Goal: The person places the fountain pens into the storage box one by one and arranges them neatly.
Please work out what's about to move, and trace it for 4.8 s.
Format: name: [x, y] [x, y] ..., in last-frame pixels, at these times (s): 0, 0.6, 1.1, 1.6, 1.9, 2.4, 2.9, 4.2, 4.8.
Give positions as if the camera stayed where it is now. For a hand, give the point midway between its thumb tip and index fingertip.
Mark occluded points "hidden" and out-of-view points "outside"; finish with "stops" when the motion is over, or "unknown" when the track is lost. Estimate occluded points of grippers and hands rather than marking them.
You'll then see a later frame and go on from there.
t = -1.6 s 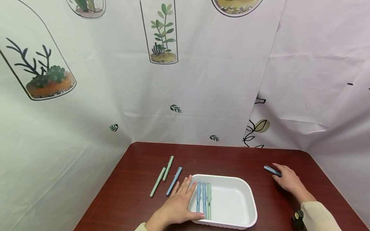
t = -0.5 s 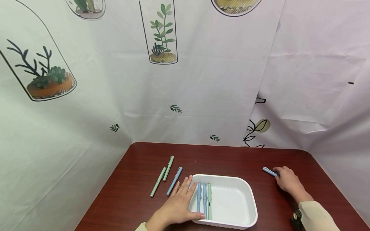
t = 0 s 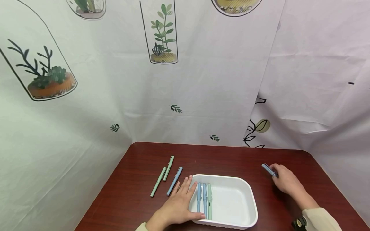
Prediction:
blue fountain pen: [274, 175] [268, 180] [260, 181] [249, 185] [242, 187] [234, 191] [229, 194] [218, 200] [216, 201]
right hand: [272, 175] [263, 173] [258, 172] [248, 175] [241, 177] [234, 180] [228, 184] [216, 193] [215, 196]

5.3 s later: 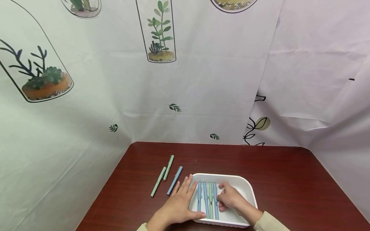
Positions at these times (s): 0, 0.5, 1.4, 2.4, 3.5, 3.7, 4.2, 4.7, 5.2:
right hand: [217, 196] [220, 191] [238, 190] [240, 199] [237, 202] stops

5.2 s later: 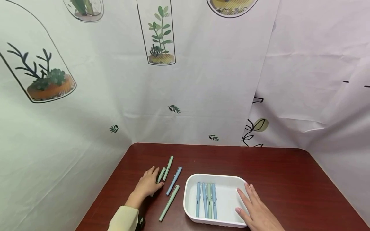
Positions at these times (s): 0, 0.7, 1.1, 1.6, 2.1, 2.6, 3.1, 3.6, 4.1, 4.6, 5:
green fountain pen: [159, 180] [159, 180] [159, 180] [159, 180] [159, 177] [167, 178] [179, 179] [190, 183] [202, 186] [208, 189] [212, 191]
left hand: [157, 178] [157, 180] [156, 180] [156, 179] [156, 177] [165, 175] [177, 177] [189, 180] [201, 185] [208, 187] [212, 189]
right hand: [235, 202] [235, 199] [234, 196] [234, 196] [234, 195] [234, 194] [234, 188] [231, 184] [224, 180] [220, 177] [218, 176]

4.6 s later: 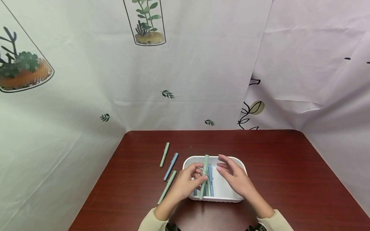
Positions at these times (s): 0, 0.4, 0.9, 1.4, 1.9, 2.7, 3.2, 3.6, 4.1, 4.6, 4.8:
green fountain pen: [204, 177] [208, 178] [211, 180] [214, 180] [214, 179] [220, 173] [218, 178] [217, 180] stops
left hand: [204, 174] [208, 176] [212, 177] [215, 178] [213, 179] [197, 180] stops
right hand: [216, 164] [214, 163] [214, 164] [214, 165] [213, 163] [219, 158] [216, 166] [216, 169] [214, 173] [217, 176] [218, 174]

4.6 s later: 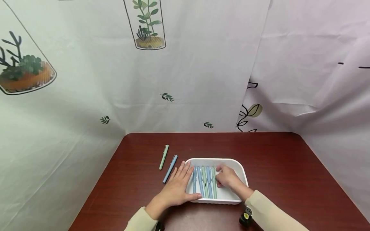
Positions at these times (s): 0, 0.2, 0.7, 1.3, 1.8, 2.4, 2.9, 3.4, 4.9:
right hand: [216, 177] [217, 176] [223, 172] [229, 181] stops

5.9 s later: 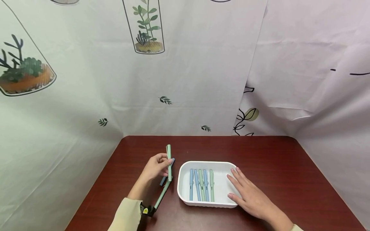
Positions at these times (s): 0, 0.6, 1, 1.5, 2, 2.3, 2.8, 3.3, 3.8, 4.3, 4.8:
green fountain pen: [169, 163] [186, 168] [200, 172] [213, 178] [218, 182] [222, 183] [228, 186] stops
left hand: [168, 161] [185, 167] [199, 171] [213, 176] [219, 181] [223, 184] [228, 190] [225, 186] [202, 165] [169, 159] [166, 166]

